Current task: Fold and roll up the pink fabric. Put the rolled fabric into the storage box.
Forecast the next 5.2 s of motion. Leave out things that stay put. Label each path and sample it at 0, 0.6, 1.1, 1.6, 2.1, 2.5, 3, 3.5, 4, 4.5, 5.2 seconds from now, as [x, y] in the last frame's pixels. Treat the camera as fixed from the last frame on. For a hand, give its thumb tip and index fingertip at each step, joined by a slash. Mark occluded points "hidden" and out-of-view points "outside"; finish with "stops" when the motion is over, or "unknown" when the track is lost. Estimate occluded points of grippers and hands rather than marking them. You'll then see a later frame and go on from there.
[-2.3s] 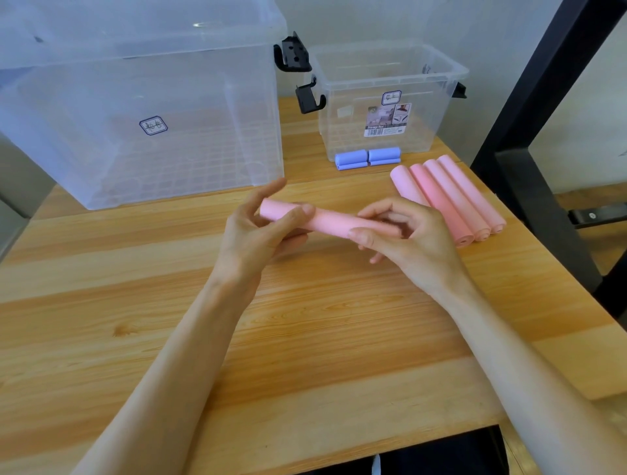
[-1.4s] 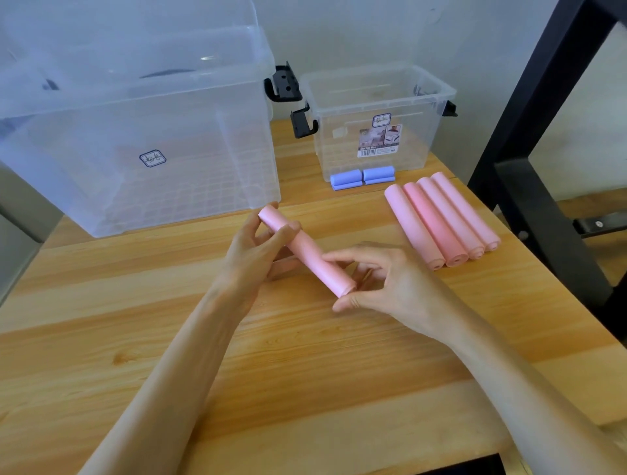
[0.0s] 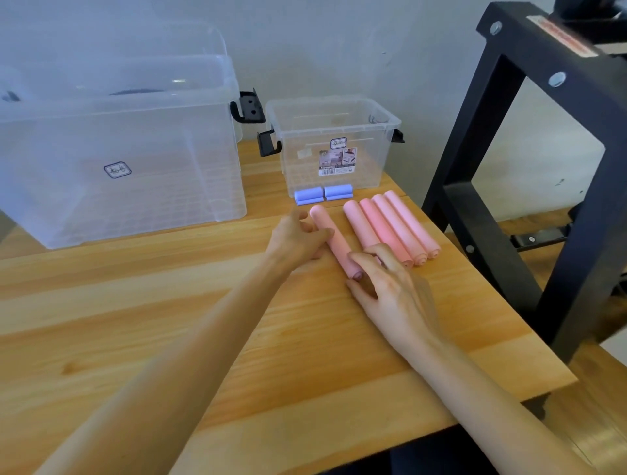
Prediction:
rolled pink fabric: [335, 242] [328, 245] [329, 238] [321, 230] [327, 236] [332, 236] [327, 244] [311, 140] [194, 24] [159, 111] [183, 169]
rolled pink fabric: [363, 228] [363, 228] [363, 228] [363, 228] [362, 241] [359, 242] [343, 239] [334, 155] [230, 67] [179, 114] [221, 171]
left hand: [331, 230]/[307, 213] [331, 253]/[318, 232] [315, 241]/[309, 236] [322, 236]/[313, 233] [324, 239]/[327, 228] [331, 242]/[333, 233] [322, 251]/[330, 247] [314, 141]/[311, 158] [196, 38]/[208, 43] [156, 113]/[170, 119] [185, 165]/[188, 174]
right hand: [351, 283]/[352, 262] [343, 286]/[351, 274] [331, 262]/[345, 254] [316, 248]/[327, 245] [370, 252]/[378, 237] [365, 263]/[373, 240] [337, 235]/[338, 231] [337, 147]/[335, 138] [223, 44]/[228, 46] [171, 94]/[180, 95] [212, 165]/[220, 164]

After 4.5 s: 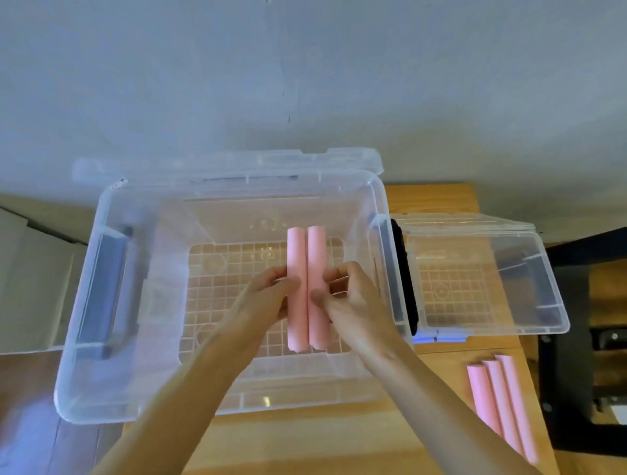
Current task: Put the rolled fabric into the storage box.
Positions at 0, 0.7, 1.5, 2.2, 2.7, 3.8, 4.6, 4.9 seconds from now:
rolled pink fabric: [298, 289] [299, 282] [310, 277] [324, 273] [327, 274] [325, 265] stops
rolled pink fabric: [317, 288] [327, 260] [335, 258] [340, 262] stops
left hand: [293, 284]/[301, 274] [298, 274]/[293, 264] [312, 267]/[304, 262] [325, 268]/[315, 262] [329, 266]/[319, 254] [359, 282]/[366, 271] [469, 410]/[482, 402] [488, 411]/[468, 399]
right hand: [317, 282]/[324, 274] [324, 271]/[328, 259] [324, 264]/[327, 239] [330, 297]/[325, 288] [325, 331]/[323, 327] [392, 353]/[374, 342] [530, 423]/[516, 415] [517, 410]/[515, 410]

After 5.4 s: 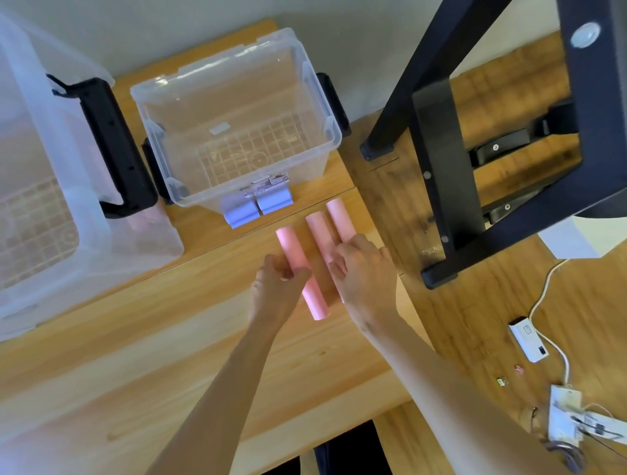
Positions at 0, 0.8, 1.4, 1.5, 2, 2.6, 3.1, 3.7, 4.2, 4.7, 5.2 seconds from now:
rolled darker pink fabric: [302, 273] [270, 283] [171, 281] [99, 264] outside [52, 218] [76, 210] [90, 202] [94, 204] [64, 200] [64, 200]
rolled pink fabric: [328, 253] [290, 282] [203, 278] [138, 257] outside [91, 197] [99, 196] [84, 184] stops
left hand: [304, 270]/[293, 264] [270, 280]/[269, 271] [168, 269]/[181, 252] [77, 251]/[112, 225] outside [42, 212]/[52, 210] [68, 206]/[70, 202] [89, 198]/[73, 193] [88, 197]/[75, 194] [46, 188]/[36, 181] [14, 166]/[15, 133]
right hand: [333, 261]/[336, 261] [287, 284]/[289, 267] [199, 284]/[198, 246] [134, 270]/[146, 227] outside [105, 198]/[101, 186] [109, 189]/[104, 187] [99, 247]/[118, 244] [108, 237]/[114, 240] [29, 224]/[42, 229] [59, 212]/[67, 233]

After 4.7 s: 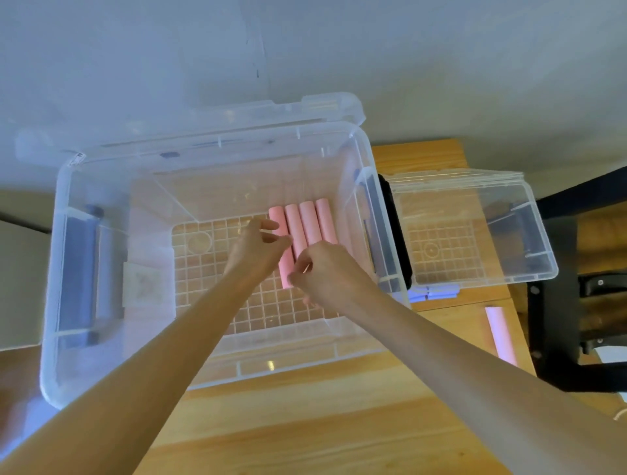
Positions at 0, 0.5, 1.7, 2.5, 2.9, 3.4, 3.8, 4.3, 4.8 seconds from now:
rolled pink fabric: [502, 338] [502, 338] [504, 350] [504, 299] [311, 243] [260, 249] [269, 248] [269, 248] [265, 254]
left hand: [288, 236]/[277, 225] [446, 277]/[451, 254] [507, 355]/[506, 350] [514, 279]/[500, 261] [307, 222]/[308, 215] [258, 240]/[260, 236] [268, 237]/[261, 229] [266, 235]/[255, 229] [250, 232]/[240, 224]
right hand: [293, 270]/[294, 275] [419, 303]/[416, 320] [507, 372]/[519, 373] [509, 381]/[511, 299] [325, 316]/[311, 245] [266, 264]/[259, 251] [281, 301]/[278, 263] [289, 302]/[284, 260] [279, 252]/[280, 245]

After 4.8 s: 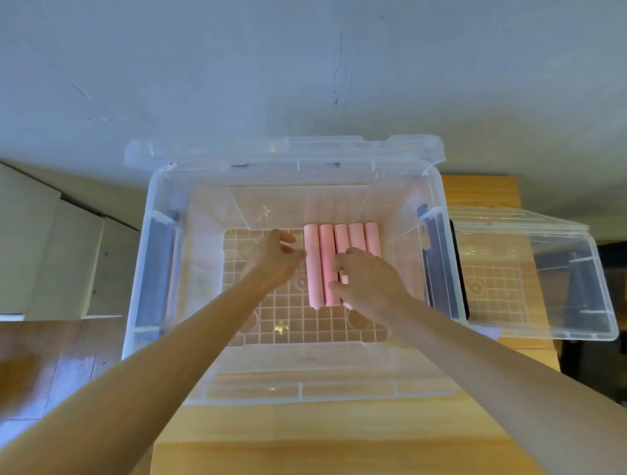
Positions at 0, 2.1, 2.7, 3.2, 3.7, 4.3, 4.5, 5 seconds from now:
large clear box lid with black handle: [286, 157] [300, 188] [299, 256] [301, 274] stops
left hand: [303, 247]/[292, 237] [139, 208]/[150, 180] [142, 293]/[131, 240] [143, 319]/[128, 270] [134, 287]/[125, 271] [147, 264]/[129, 262] [143, 265]/[135, 251] [142, 265]/[130, 240]
right hand: [331, 272]/[331, 263] [451, 208]/[439, 175] [450, 295]/[464, 234] [448, 324]/[469, 271] [440, 272]/[463, 251] [433, 255]/[444, 266] [433, 255]/[450, 253] [434, 259]/[448, 256]

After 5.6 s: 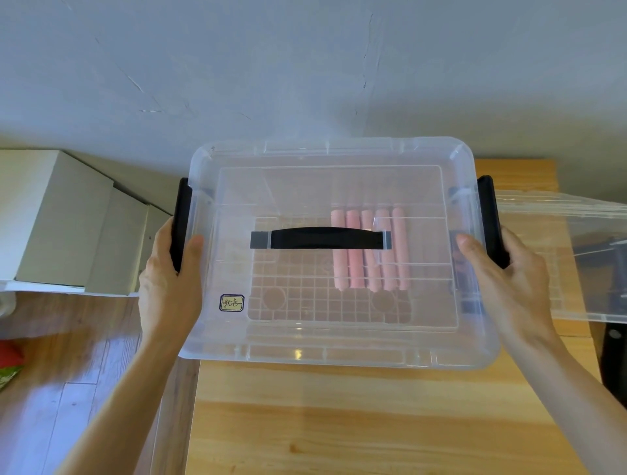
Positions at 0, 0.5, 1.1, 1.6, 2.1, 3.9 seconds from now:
large clear box lid with black handle: [328, 246] [326, 245] [311, 244] stops
small blue fabric roll: hidden hidden hidden hidden [501, 319] [544, 251]
small blue fabric roll: [513, 315] [513, 315] [513, 315] [513, 315] [513, 315] [591, 253]
left hand: [194, 236]/[180, 216] [192, 235]/[180, 214] [409, 220]/[428, 198] [573, 351]/[597, 341] [488, 339]/[496, 319] [561, 258]/[547, 244]
right hand: [465, 237]/[458, 232] [472, 233]/[464, 223] [563, 287]/[551, 290] [596, 336]/[579, 337] [548, 334]/[536, 317] [592, 253]/[578, 250]

